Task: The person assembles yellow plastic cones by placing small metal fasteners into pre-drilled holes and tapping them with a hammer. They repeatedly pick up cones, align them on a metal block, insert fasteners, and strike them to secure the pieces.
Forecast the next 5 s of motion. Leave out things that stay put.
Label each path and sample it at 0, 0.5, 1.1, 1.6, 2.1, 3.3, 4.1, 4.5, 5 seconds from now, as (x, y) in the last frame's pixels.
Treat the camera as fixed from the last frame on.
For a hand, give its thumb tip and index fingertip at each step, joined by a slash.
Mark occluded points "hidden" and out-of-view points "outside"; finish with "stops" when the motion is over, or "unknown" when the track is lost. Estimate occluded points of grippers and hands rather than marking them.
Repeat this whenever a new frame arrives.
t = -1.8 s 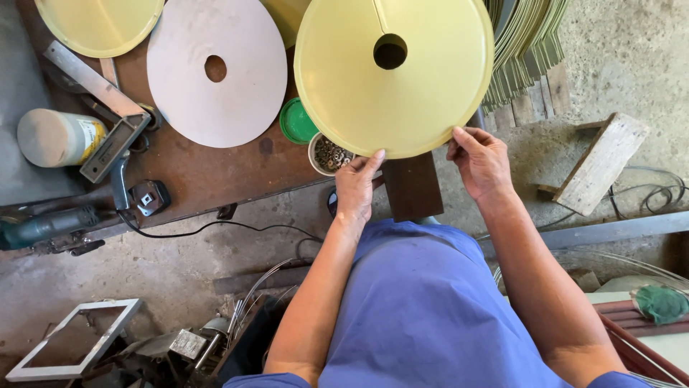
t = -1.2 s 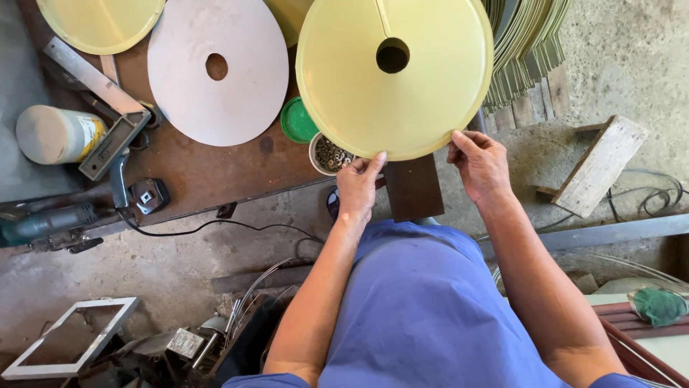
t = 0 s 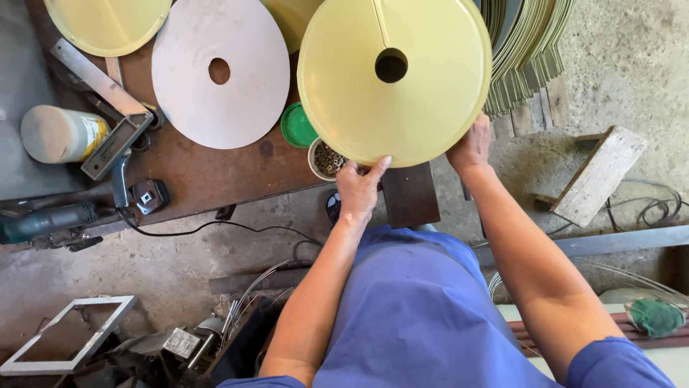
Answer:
ball-peen hammer with metal handle: (464, 178) (483, 196) (436, 191) (445, 186) (426, 211) (437, 216) (437, 216) (434, 212) (477, 193)
right hand: (447, 125)/(452, 110) (480, 207)/(491, 203) (439, 199)/(449, 189) (442, 198)/(454, 189) (428, 220)/(435, 206) (420, 175)/(418, 158) (419, 175)/(419, 163) (440, 230)/(459, 219) (472, 217)/(480, 209)

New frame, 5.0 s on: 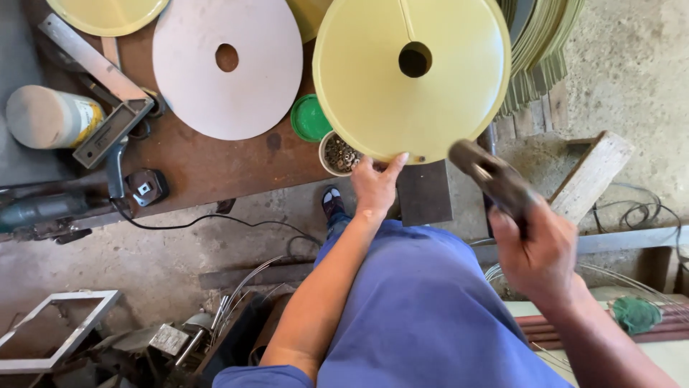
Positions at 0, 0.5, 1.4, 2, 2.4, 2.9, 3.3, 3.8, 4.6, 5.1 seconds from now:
ball-peen hammer with metal handle: (497, 185) (457, 176) (446, 150) (576, 216) (480, 195) (535, 246) (484, 219) (429, 203) (462, 191) (463, 179)
left hand: (403, 156)/(388, 154) (404, 162)/(388, 159) (403, 156)/(392, 153) (399, 161)/(388, 160) (400, 160)/(389, 161) (400, 164)/(389, 162) (400, 163)/(389, 164) (398, 162)/(389, 159) (360, 150)/(366, 151) (351, 146)/(355, 148)
right hand: (492, 209)/(498, 202) (454, 190)/(473, 201) (440, 163)/(455, 176) (502, 197)/(502, 198) (477, 200)/(486, 188) (468, 200)/(474, 195) (478, 202)/(490, 194) (426, 210)/(438, 212) (453, 154)/(451, 162) (485, 130)/(483, 131)

